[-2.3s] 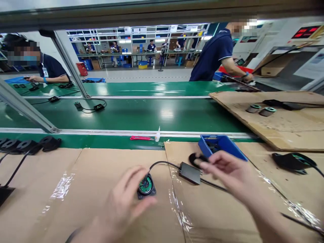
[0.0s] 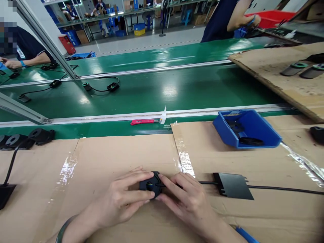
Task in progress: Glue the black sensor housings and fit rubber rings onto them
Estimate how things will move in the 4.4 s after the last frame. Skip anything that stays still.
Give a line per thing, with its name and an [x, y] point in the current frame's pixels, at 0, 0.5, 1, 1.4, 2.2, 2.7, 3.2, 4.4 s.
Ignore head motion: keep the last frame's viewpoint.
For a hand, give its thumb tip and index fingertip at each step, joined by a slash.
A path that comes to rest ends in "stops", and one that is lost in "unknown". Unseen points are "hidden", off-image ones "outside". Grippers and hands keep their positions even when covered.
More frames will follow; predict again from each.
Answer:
black sensor housing with cable and box: [152, 186] [153, 185] [153, 184] [154, 183] [158, 179] stops
black rubber ring cap: [150, 185] [151, 185] [151, 185] [152, 184] [160, 182] stops
left hand: [145, 196]/[155, 196] [146, 193]/[156, 197] [146, 193]/[158, 194] [153, 196]/[154, 196] [161, 181]/[157, 153] [159, 168]/[164, 157] [162, 167]/[171, 163] [162, 170]/[168, 167]
right hand: [160, 190]/[159, 177] [161, 190]/[160, 179] [161, 190]/[159, 179] [164, 189]/[159, 178] [166, 182]/[155, 160] [161, 176]/[153, 165] [161, 175]/[153, 176] [160, 180]/[151, 168]

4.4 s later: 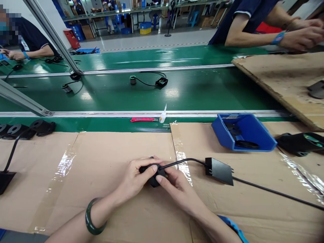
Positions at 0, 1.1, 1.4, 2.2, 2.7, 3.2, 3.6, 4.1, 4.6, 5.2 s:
black sensor housing with cable and box: [155, 174] [156, 176] [156, 177] [150, 175] [103, 163] [74, 141] [70, 144] [72, 132] [54, 131] [49, 128]
black rubber ring cap: [155, 174] [156, 178] [156, 178] [149, 181] [90, 171] [60, 144] [51, 147] [57, 134] [50, 129] [44, 125]
left hand: [158, 166]/[164, 163] [153, 164]/[163, 163] [155, 167]/[164, 168] [159, 178]/[155, 158] [101, 156]/[101, 154] [69, 127]/[72, 128] [89, 180]/[89, 167] [60, 170]/[85, 165] outside unknown
right hand: [156, 175]/[148, 164] [153, 177]/[146, 167] [154, 177]/[149, 164] [154, 178]/[146, 172] [99, 172]/[103, 162] [83, 172]/[84, 174] [76, 145]/[55, 137] [59, 135]/[60, 129] [53, 132]/[55, 125] [70, 148]/[63, 139]

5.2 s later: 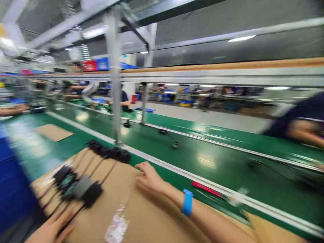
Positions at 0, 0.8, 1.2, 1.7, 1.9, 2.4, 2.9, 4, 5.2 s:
small white glue bottle: [237, 198] [237, 198] [237, 198] [237, 198] [237, 198] [236, 194] outside outside outside
right hand: [137, 180]/[134, 168] outside outside unknown

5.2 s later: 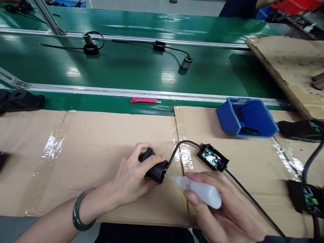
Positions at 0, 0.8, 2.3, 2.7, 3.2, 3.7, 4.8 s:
black sensor housing with cable and box: [154, 167] [158, 171] [150, 154] [150, 154] [152, 155] [156, 154] [160, 159]
small white glue bottle: [200, 191] [201, 190] [185, 90] [168, 95] stops
left hand: [155, 173]/[163, 159] [174, 197]/[162, 165] [156, 165]/[152, 147] [153, 165]/[156, 146] [154, 164]/[155, 148] [160, 164]/[160, 141] [150, 156]/[155, 130]
right hand: [189, 184]/[189, 179] [182, 186]/[193, 174] [183, 91]/[184, 90] [165, 100]/[169, 91] [172, 144]/[171, 148] [242, 104]/[239, 107] [174, 154]/[172, 145]

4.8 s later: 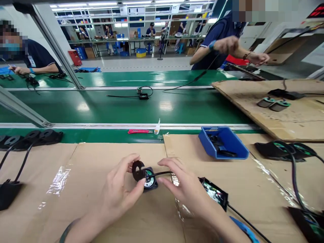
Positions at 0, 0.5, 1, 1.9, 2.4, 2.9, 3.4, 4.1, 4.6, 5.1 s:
black sensor housing with cable and box: [148, 179] [150, 176] [150, 175] [151, 176] [156, 177] [156, 176] [156, 175] [158, 177] [156, 178] [154, 176]
black rubber ring cap: [138, 170] [146, 174] [148, 176] [149, 176] [155, 178] [156, 176] [156, 176] [157, 177] [156, 177] [154, 176]
left hand: [140, 176]/[142, 156] [152, 184]/[152, 175] [153, 184]/[153, 176] [150, 181]/[159, 177] [161, 172]/[161, 160] [159, 170]/[160, 164] [152, 158]/[162, 163] [156, 170]/[155, 158] [156, 171]/[157, 158] [161, 170]/[161, 160]
right hand: [160, 176]/[158, 168] [165, 173]/[163, 175] [166, 172]/[164, 175] [156, 181]/[148, 171] [162, 179]/[153, 165] [160, 176]/[150, 164] [158, 173]/[152, 162] [157, 178]/[152, 163] [157, 177]/[150, 166] [159, 177]/[150, 165]

